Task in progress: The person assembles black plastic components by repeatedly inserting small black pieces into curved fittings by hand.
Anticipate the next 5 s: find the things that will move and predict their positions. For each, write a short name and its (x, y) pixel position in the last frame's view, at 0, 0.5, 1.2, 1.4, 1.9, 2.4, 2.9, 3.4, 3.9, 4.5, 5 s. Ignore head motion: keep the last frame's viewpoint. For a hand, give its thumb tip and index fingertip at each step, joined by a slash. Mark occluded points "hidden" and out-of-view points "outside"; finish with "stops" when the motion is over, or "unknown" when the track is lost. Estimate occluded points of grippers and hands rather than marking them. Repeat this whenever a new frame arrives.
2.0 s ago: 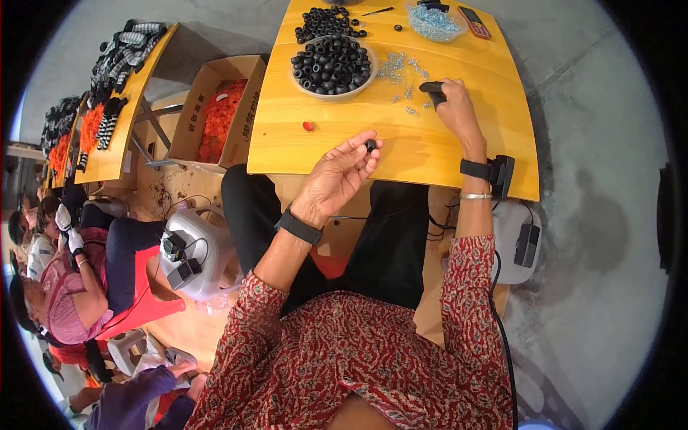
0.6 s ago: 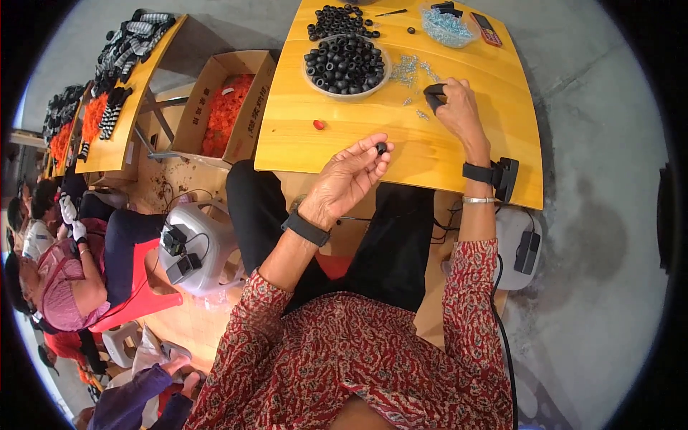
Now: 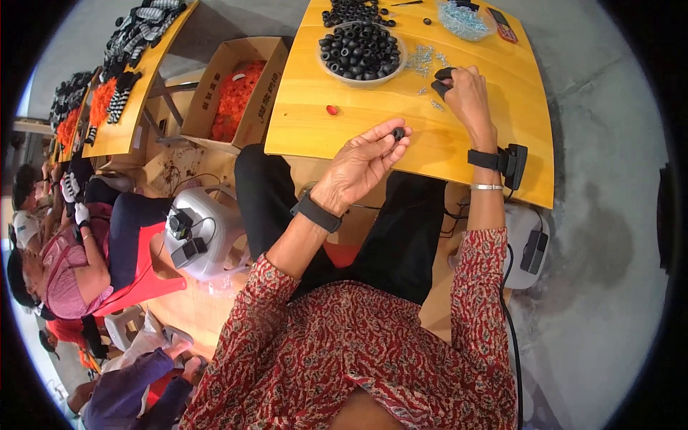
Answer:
small black round plastic cap: (399, 133) (397, 130) (411, 143) (411, 147) (412, 163) (409, 171) (411, 164) (416, 122) (400, 101) (389, 125) (391, 121)
left hand: (389, 138)/(401, 123) (387, 135)/(397, 120) (401, 148)/(413, 130) (403, 152)/(413, 134) (402, 163)/(415, 154) (399, 170)/(413, 162) (400, 164)/(413, 153) (411, 124)/(417, 115) (395, 101)/(399, 96) (383, 124)/(391, 119) (382, 121)/(392, 115)
right hand: (444, 83)/(446, 79) (446, 113)/(454, 106) (424, 162)/(436, 153) (424, 165)/(435, 154) (418, 178)/(427, 168) (416, 180)/(429, 170) (416, 176)/(428, 168) (439, 143)/(444, 136) (444, 127)/(443, 116) (430, 115)/(438, 115) (422, 138)/(427, 130)

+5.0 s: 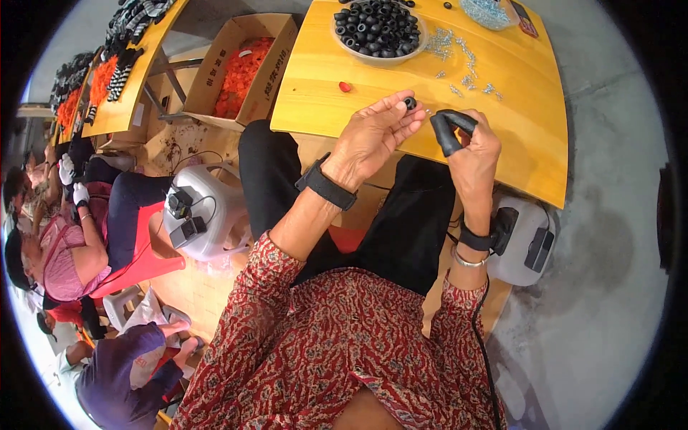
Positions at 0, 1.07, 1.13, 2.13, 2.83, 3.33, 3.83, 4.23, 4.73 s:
small black round plastic cap: (410, 103) (419, 131) (414, 129) (402, 113) (403, 109) (404, 110) (402, 104) (403, 107) (426, 127)
left hand: (400, 102)/(410, 97) (410, 128)/(420, 125) (406, 127)/(416, 124) (394, 110)/(406, 104) (395, 108)/(405, 103) (398, 109)/(407, 103) (390, 100)/(404, 95) (394, 104)/(405, 97) (417, 120)/(429, 119)
right hand: (441, 123)/(447, 116) (426, 137)/(439, 117) (423, 134)/(435, 115) (435, 40)/(435, 38) (429, 35)/(432, 31) (433, 35)/(436, 35) (430, 34)/(436, 34) (436, 56)/(440, 41) (438, 127)/(437, 101)

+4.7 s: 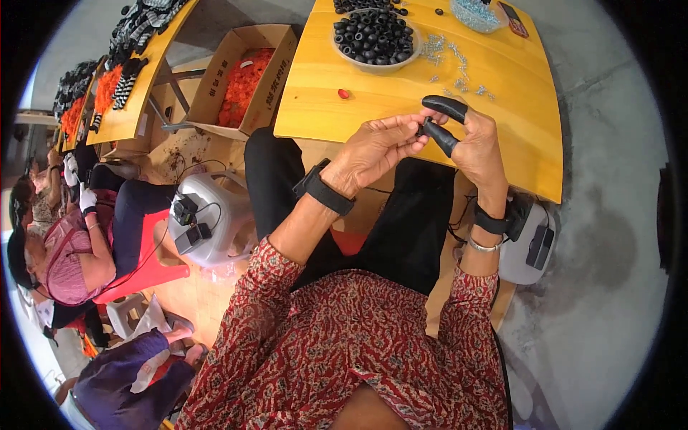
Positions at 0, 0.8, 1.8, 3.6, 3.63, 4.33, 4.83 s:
small black round plastic cap: (420, 129) (421, 127) (429, 134) (430, 138) stops
left hand: (412, 123)/(423, 121) (411, 124)/(421, 123) (418, 130)/(428, 133) (420, 137)/(429, 131) stops
right hand: (432, 128)/(430, 103) (437, 135)/(443, 121) (436, 144)/(443, 131) (441, 157)/(449, 148) stops

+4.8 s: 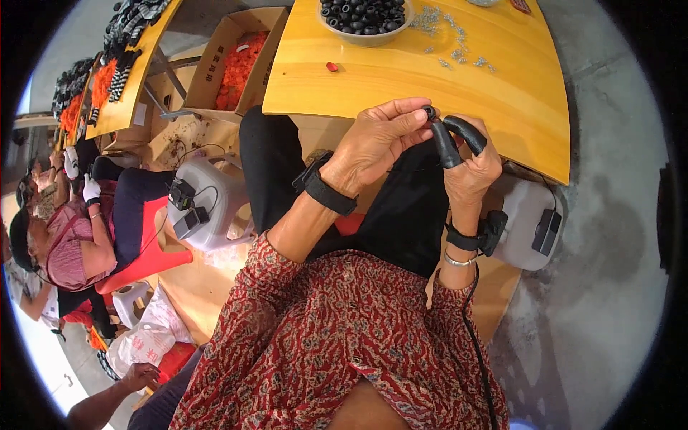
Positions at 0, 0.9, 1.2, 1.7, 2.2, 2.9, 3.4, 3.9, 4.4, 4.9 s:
small black round plastic cap: (429, 113) (418, 113) (418, 112) (416, 118) (422, 122) (430, 133) (430, 138) (434, 136) (436, 137) (451, 141)
left hand: (419, 112)/(427, 105) (407, 115)/(416, 105) (408, 113)/(417, 104) (407, 116)/(415, 107) (419, 123)/(422, 111) (426, 136)/(426, 123) (430, 139)/(427, 124) (428, 134)/(433, 124) (431, 137)/(436, 122) (441, 149)/(450, 126)
right hand: (442, 130)/(452, 121) (426, 130)/(437, 124) (428, 130)/(438, 124) (421, 133)/(432, 127) (425, 139)/(435, 132) (431, 145)/(446, 135) (427, 151)/(436, 131) (430, 150)/(440, 128) (430, 151)/(441, 129) (445, 155)/(460, 131)

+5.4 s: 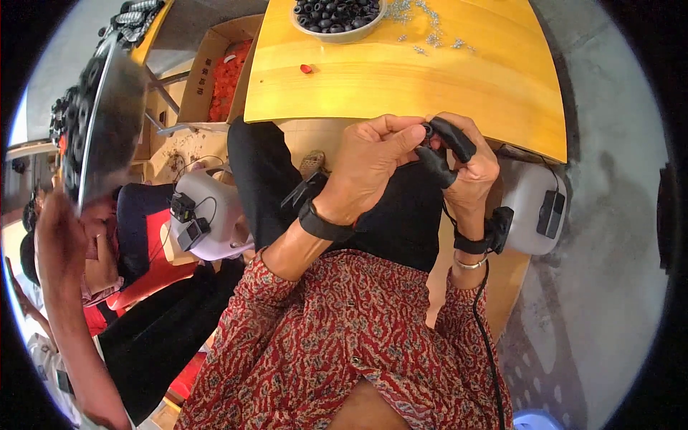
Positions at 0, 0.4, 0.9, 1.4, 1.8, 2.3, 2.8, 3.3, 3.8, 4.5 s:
small black round plastic cap: (427, 132) (421, 130) (416, 129) (419, 135) (419, 132) (417, 131) (423, 136) (434, 146) (451, 161) (454, 168)
left hand: (417, 129)/(428, 124) (408, 130)/(418, 125) (402, 130)/(412, 125) (405, 134)/(415, 127) (404, 131)/(412, 131) (405, 131)/(411, 126) (419, 162)/(419, 112) (429, 172)/(432, 124) (441, 189)/(450, 134) (444, 200)/(456, 142)
right hand: (421, 145)/(435, 125) (419, 142)/(429, 121) (412, 146)/(422, 124) (414, 150)/(426, 126) (415, 142)/(425, 122) (408, 148)/(415, 117) (413, 153)/(423, 124) (421, 161)/(433, 132) (434, 167)/(448, 141) (434, 179)/(452, 149)

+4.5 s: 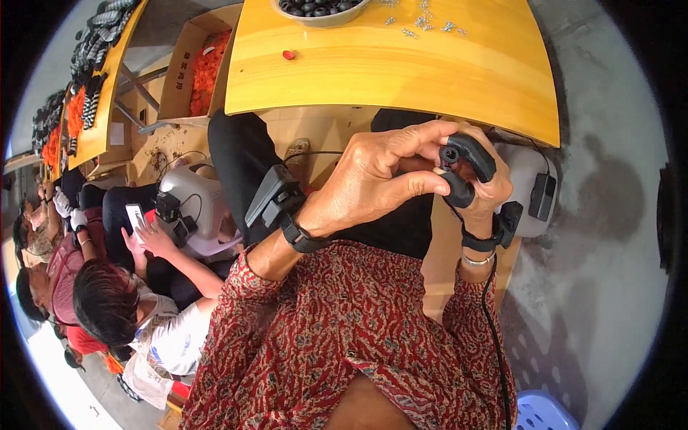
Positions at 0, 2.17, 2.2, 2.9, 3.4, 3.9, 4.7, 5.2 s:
small black round plastic cap: (449, 155) (449, 162) (449, 162) (448, 172) (432, 158) (444, 146) (443, 155) hidden
left hand: (440, 188)/(452, 127) (444, 203)/(458, 131) (444, 204)/(458, 132) (447, 207)/(457, 142) (433, 196)/(440, 130) (423, 146)/(439, 116) (433, 153)/(453, 123) (369, 93)/(384, 80)
right hand: (428, 166)/(447, 135) (428, 172)/(449, 141) (429, 174)/(449, 142) (426, 181)/(446, 148) (415, 170)/(432, 137) (434, 154)/(449, 129) (437, 161)/(446, 140) (573, 152)/(578, 140)

